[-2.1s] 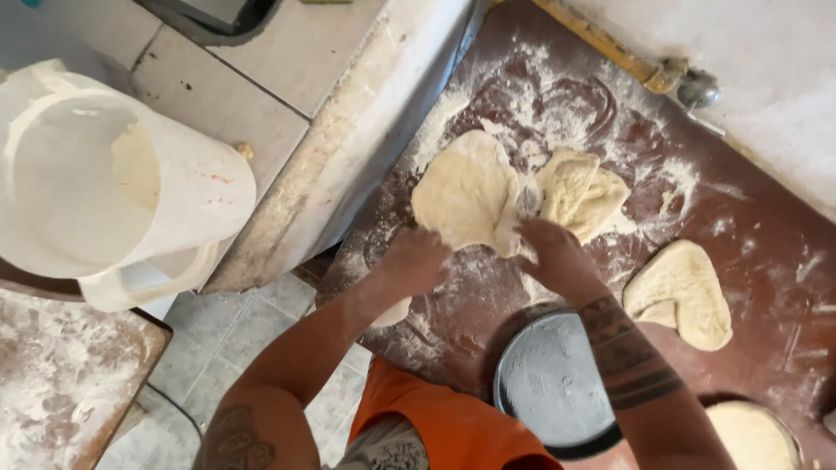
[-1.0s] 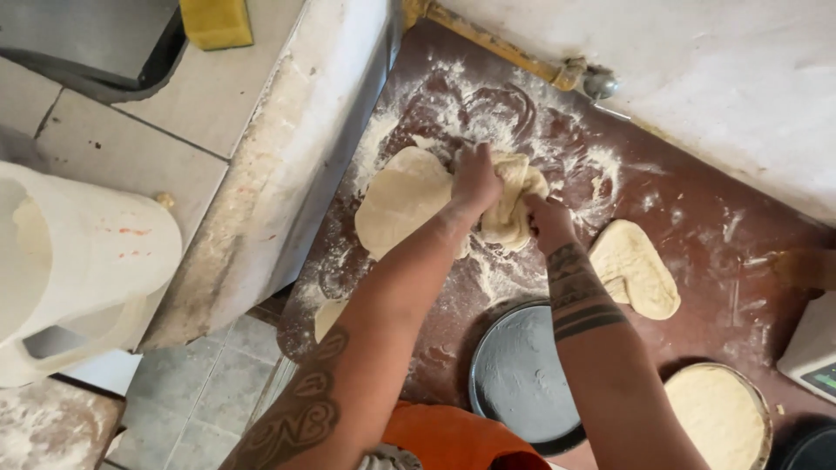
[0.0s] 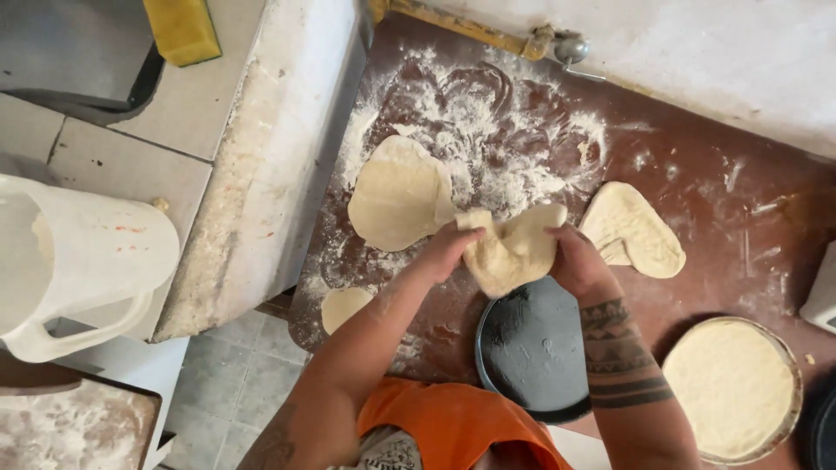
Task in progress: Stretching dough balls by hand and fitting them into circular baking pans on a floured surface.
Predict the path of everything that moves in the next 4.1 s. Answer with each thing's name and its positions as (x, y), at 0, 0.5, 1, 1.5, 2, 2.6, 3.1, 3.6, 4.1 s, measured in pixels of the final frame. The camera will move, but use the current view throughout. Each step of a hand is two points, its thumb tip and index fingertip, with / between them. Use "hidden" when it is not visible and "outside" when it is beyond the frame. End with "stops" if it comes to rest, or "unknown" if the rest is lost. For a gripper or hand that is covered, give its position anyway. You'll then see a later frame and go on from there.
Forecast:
flat dough round with a small hole: (512, 248) (526, 192) (535, 193) (516, 192) (520, 196) (523, 187) (524, 181) (520, 194) (521, 201)
left hand: (489, 229)/(489, 222) (494, 209)/(490, 214) (522, 173)/(524, 149) (499, 134)/(495, 137) (526, 139)/(513, 144) (508, 131)/(497, 124) (512, 190)/(515, 154) (509, 165)/(513, 145) (513, 174)/(507, 160)
right hand: (549, 227)/(536, 214) (567, 215)/(569, 201) (548, 196)/(573, 173) (539, 152)/(548, 148) (523, 157)/(530, 151) (560, 134)/(565, 130) (505, 185)/(521, 152) (543, 173)/(550, 172) (538, 185)/(545, 175)

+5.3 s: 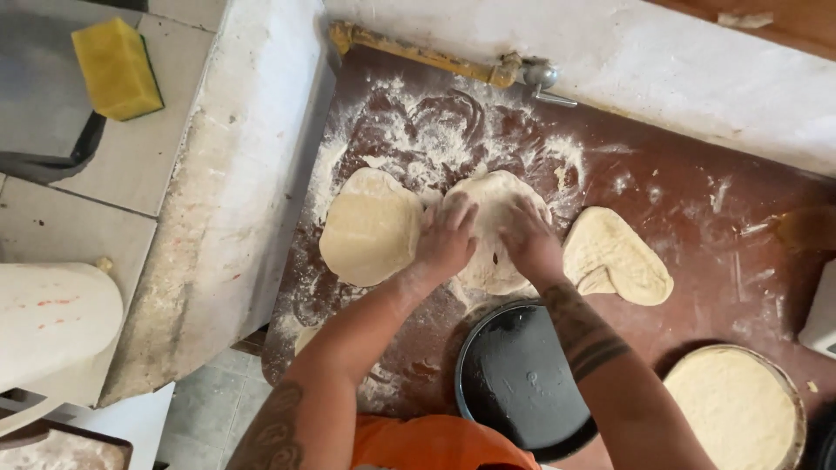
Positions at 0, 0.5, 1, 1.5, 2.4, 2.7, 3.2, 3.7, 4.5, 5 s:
flat dough round with a small hole: (494, 232) (499, 231) (502, 236) (513, 244) (611, 449) (551, 386) (567, 392) (559, 400) (562, 395) (557, 384)
left hand: (475, 236)/(473, 202) (471, 227)/(466, 220) (475, 246)/(463, 242) (501, 231)/(487, 209) (552, 420)/(550, 375) (511, 387)/(501, 379) (545, 415)/(529, 386) (521, 395)/(516, 375) (553, 401)/(555, 363) (550, 368)/(565, 340)
right hand: (496, 228)/(509, 199) (537, 235)/(544, 224) (522, 246)/(544, 252) (569, 237)/(545, 228) outside/(686, 462) (587, 428)/(592, 424) (582, 429)/(580, 417) (592, 443)/(603, 435) (552, 395)/(582, 367) (546, 360)/(568, 333)

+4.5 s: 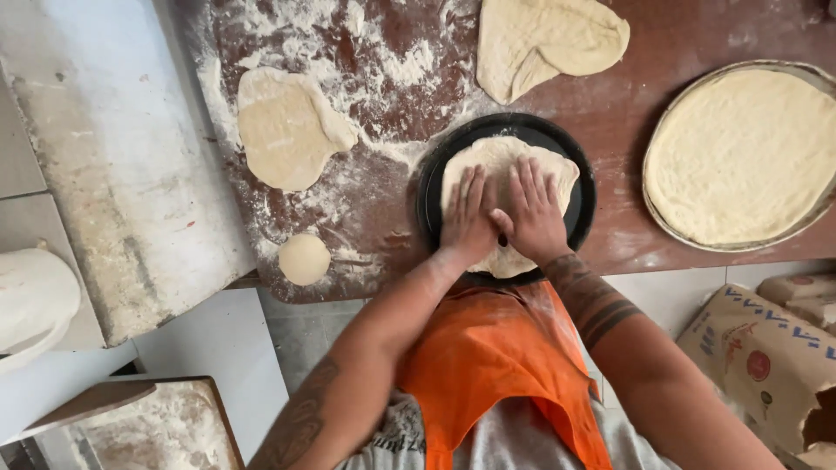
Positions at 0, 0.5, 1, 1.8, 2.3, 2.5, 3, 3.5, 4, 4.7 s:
left hand: (505, 214)/(491, 175) (489, 183)/(497, 147) (495, 198)/(494, 155) (490, 260)/(502, 220) (489, 278)/(498, 243) (503, 283)/(507, 247) (507, 269)/(517, 235) (531, 311)/(537, 272) (559, 300)/(557, 263) (518, 190)/(519, 151)
right hand: (493, 206)/(514, 165) (479, 176)/(501, 140) (497, 193)/(527, 152) (489, 278)/(514, 230) (480, 287)/(502, 249) (494, 288)/(517, 254) (516, 267)/(528, 241) (536, 279)/(556, 241) (549, 238)/(567, 197) (511, 195)/(529, 150)

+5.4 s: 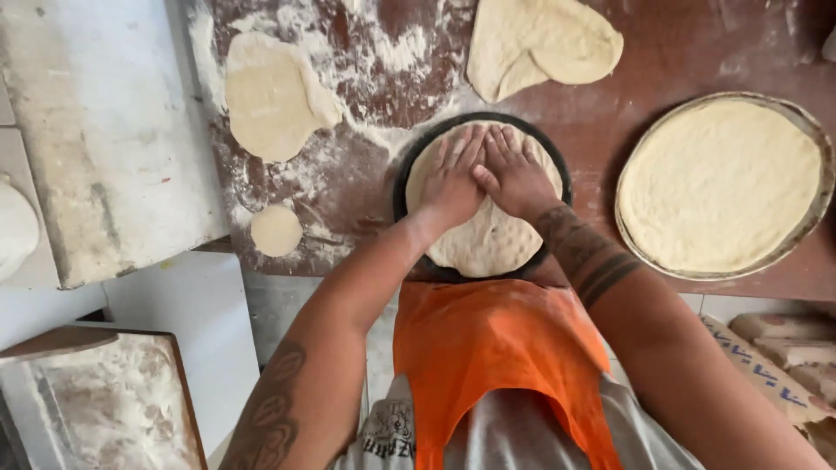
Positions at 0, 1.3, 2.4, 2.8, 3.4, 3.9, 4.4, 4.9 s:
left hand: (484, 172)/(483, 133) (411, 278)/(404, 255) (442, 282)/(440, 256) (460, 293)/(461, 264) (488, 285)/(482, 266) (501, 282)/(491, 255) (505, 274)/(495, 241) (496, 250)/(491, 222)
right hand: (473, 164)/(486, 124) (442, 302)/(429, 252) (470, 287)/(462, 265) (479, 302)/(479, 269) (524, 267)/(531, 250) (534, 243)/(539, 223) (509, 262)/(502, 235) (496, 235)/(497, 209)

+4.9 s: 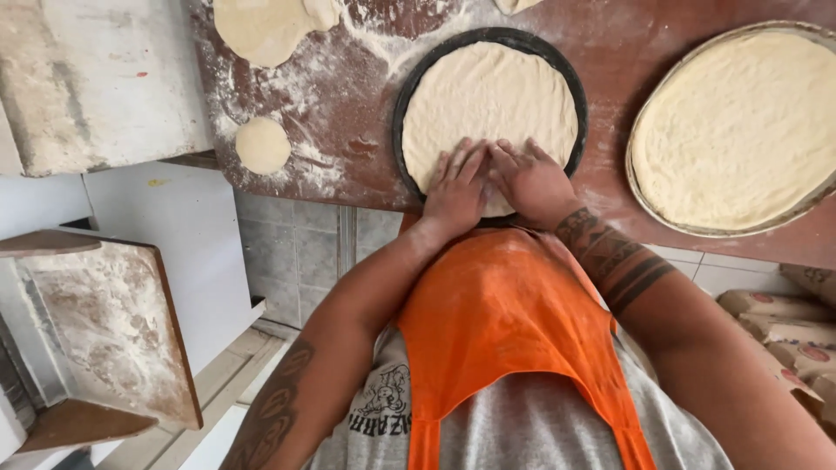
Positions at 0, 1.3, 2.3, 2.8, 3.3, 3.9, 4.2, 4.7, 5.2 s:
flat dough round with a small hole: (490, 125) (484, 127) (486, 126) (487, 128) (532, 136) (741, 70) (722, 85) stops
round black baking pan: (490, 125) (490, 125) (490, 125) (487, 128) (534, 135) (746, 69) (721, 88) stops
round black baking pan: hidden hidden hidden outside outside outside outside outside (822, 179)
left hand: (489, 193)/(487, 164) (472, 106)/(464, 51) (504, 193)/(519, 142) (513, 215)/(530, 171) (346, 204)/(329, 186) (364, 189)/(350, 171) (364, 205)/(349, 187) (363, 224)/(347, 198) (333, 188)/(329, 173)
right hand: (491, 176)/(495, 148) (476, 119)/(501, 61) (543, 191)/(568, 148) (538, 188)/(548, 193) (629, 192)/(627, 180) (717, 196)/(714, 183) outside outside (825, 220)/(826, 220)

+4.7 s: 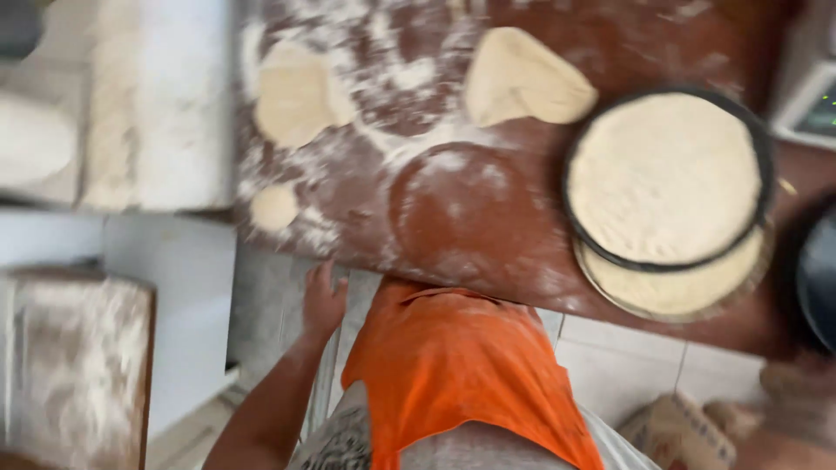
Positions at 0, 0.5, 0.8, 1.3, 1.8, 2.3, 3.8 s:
smooth flat dough round: (299, 94) (299, 94) (299, 94) (290, 92) (299, 95) (280, 89) (446, 227)
round black baking pan: (820, 281) (724, 272) (498, 220) (426, 220) (444, 225) stops
left hand: (343, 280)/(333, 257) (322, 247)/(321, 235) (261, 173)/(262, 165) (246, 103)/(242, 112) (241, 89)/(257, 108) (227, 75)/(247, 70) (433, 199)/(425, 184)
right hand: (813, 306)/(819, 313) (737, 308)/(738, 309) (540, 303)/(543, 279) (441, 242)/(451, 234) (314, 108)/(334, 98) (265, 66)/(268, 58) (465, 217)/(482, 216)

